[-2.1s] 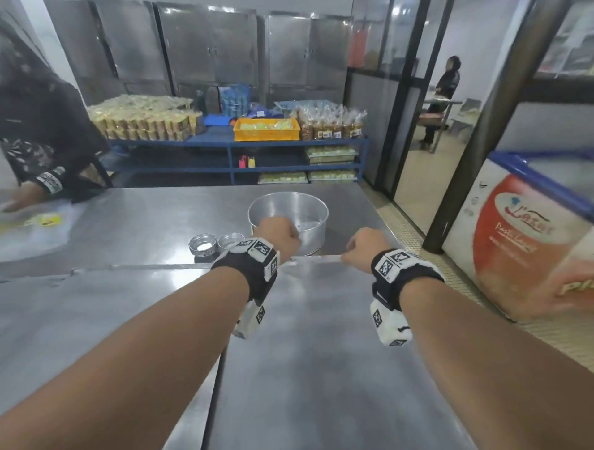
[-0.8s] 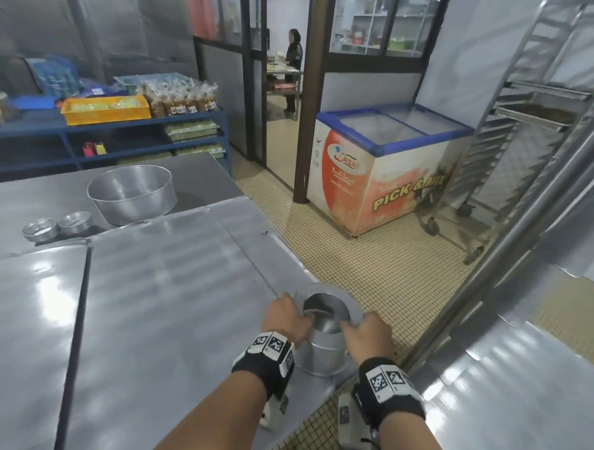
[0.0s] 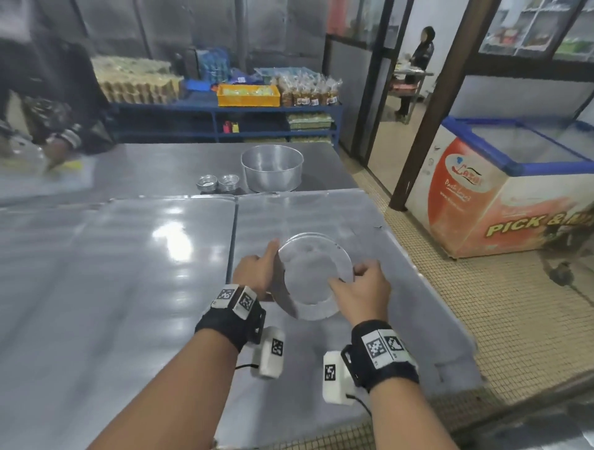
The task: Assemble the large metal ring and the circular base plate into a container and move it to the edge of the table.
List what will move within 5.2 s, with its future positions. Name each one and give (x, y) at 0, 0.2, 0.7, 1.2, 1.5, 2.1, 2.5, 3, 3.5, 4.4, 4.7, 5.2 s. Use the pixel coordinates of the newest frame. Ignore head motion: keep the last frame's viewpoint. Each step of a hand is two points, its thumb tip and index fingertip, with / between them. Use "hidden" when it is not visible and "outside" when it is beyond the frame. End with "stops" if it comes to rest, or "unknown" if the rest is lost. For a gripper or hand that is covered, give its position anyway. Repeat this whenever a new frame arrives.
large metal ring: (312, 276) (262, 272) (159, 309) (124, 357) (127, 364) (125, 373) stops
left hand: (277, 235)/(276, 265) (216, 251)/(228, 266) (67, 313)/(109, 285) (26, 365)/(45, 331) (25, 385)/(55, 341) (45, 337)/(50, 339) outside outside outside outside outside outside
right hand: (336, 282)/(351, 274) (274, 285)/(292, 272) (170, 268)/(170, 291) (130, 352)/(123, 346) (139, 353)/(132, 345) (81, 337)/(106, 329) outside/(11, 278) outside outside outside outside (12, 232)/(10, 207)

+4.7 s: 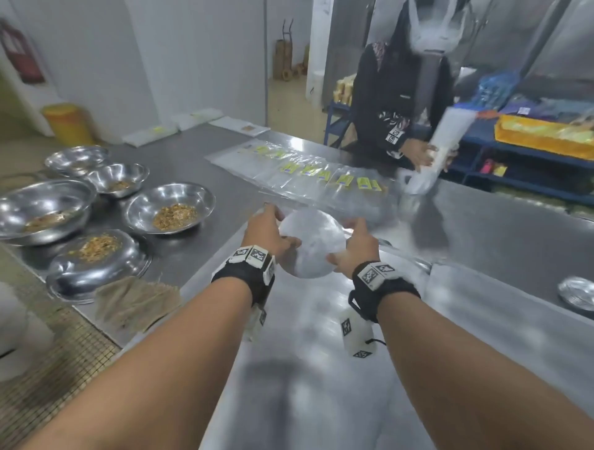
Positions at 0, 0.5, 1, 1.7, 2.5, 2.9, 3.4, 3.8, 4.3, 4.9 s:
circular metal base plate: (311, 243) (543, 421) outside outside outside outside outside outside outside outside
left hand: (301, 241)/(282, 222) (533, 429)/(491, 384) outside outside outside outside outside outside outside outside
right hand: (325, 257)/(342, 230) (582, 438)/(571, 373) outside outside outside outside outside outside outside outside

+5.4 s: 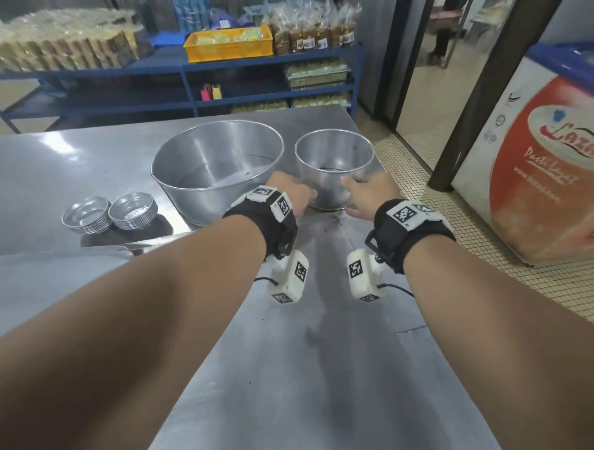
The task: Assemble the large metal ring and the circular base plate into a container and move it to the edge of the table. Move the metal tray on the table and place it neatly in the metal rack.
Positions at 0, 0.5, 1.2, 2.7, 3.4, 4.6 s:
flat metal baking tray: (51, 283) (51, 283) (51, 283) outside outside outside
left hand: (315, 191)/(309, 190) (216, 326)/(218, 304) outside unknown
right hand: (337, 175)/(346, 191) (240, 311)/(251, 316) outside unknown

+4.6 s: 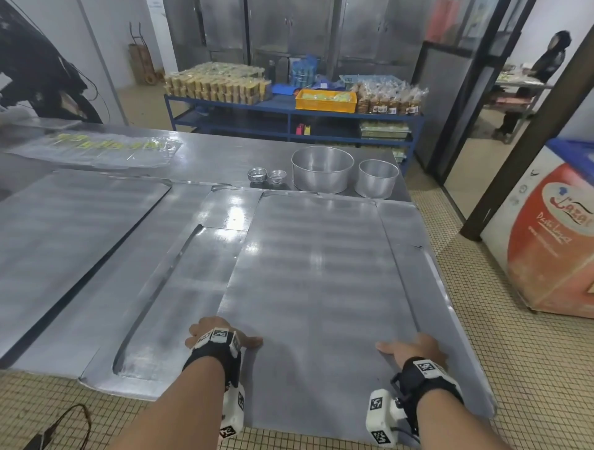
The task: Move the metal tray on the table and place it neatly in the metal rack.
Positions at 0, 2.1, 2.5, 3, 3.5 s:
flat metal baking tray: (320, 288) (231, 373) (223, 398) (225, 424) (238, 433)
left hand: (266, 333)/(217, 332) (134, 438)/(82, 400) (108, 445)/outside outside (136, 415)/(110, 428)
right hand: (376, 350)/(415, 346) outside outside outside outside

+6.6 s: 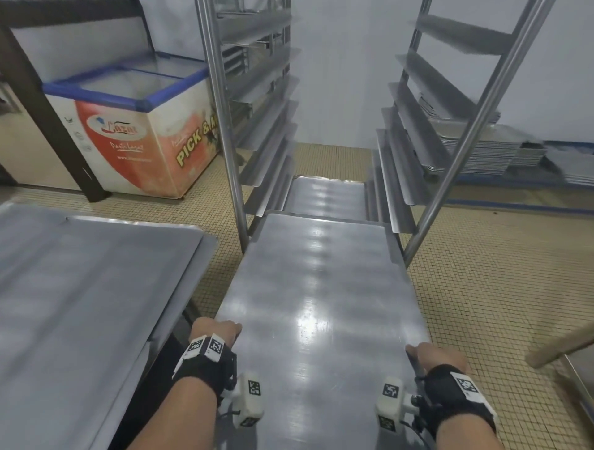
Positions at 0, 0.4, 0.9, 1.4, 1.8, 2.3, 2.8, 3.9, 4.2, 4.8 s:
flat metal baking tray: (323, 320) (331, 289) (325, 260) (323, 234) (326, 230) (325, 233) (328, 237) (328, 202) (328, 187) (326, 177)
left hand: (238, 329)/(224, 337) (253, 306)/(242, 310) (260, 278)/(244, 284) (268, 250)/(255, 258) (274, 239)/(257, 246) (284, 269)/(263, 247) (314, 326)/(291, 287) (293, 284)/(301, 250) (299, 263)/(304, 232) (302, 247)/(307, 221)
right hand: (415, 345)/(427, 354) (402, 320)/(412, 328) (387, 290)/(394, 295) (382, 265)/(390, 269) (381, 256)/(395, 265) (366, 275)/(387, 262) (332, 325)/(353, 294) (350, 292)/(345, 256) (350, 269)/(345, 237) (351, 253)/(346, 225)

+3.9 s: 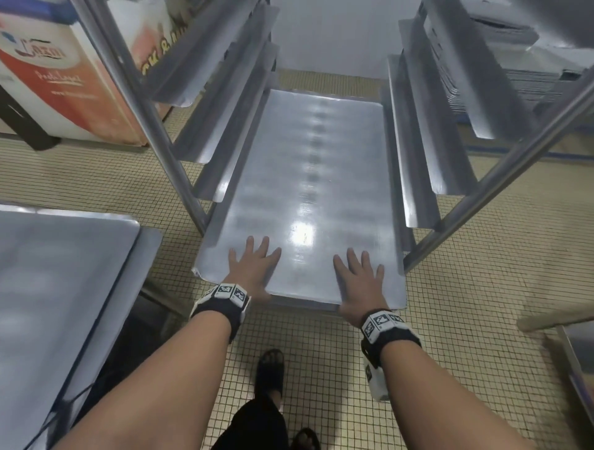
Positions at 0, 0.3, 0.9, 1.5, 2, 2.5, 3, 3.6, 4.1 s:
flat metal baking tray: (314, 190) (315, 161) (313, 142) (308, 166) (308, 166) (308, 166) hidden hidden hidden
flat metal baking tray: (51, 302) (51, 302) (51, 302) (51, 302) (51, 302) (36, 358) (36, 362) (15, 376) (10, 370)
left hand: (267, 297)/(278, 247) (275, 264)/(283, 219) (280, 238)/(287, 200) (250, 285)/(245, 272) (33, 400)/(25, 381) outside outside outside outside
right hand: (342, 303)/(337, 254) (343, 270)/(338, 226) (345, 244)/(340, 206) (323, 269)/(323, 256) (136, 343)/(147, 329) outside/(28, 396) outside outside outside

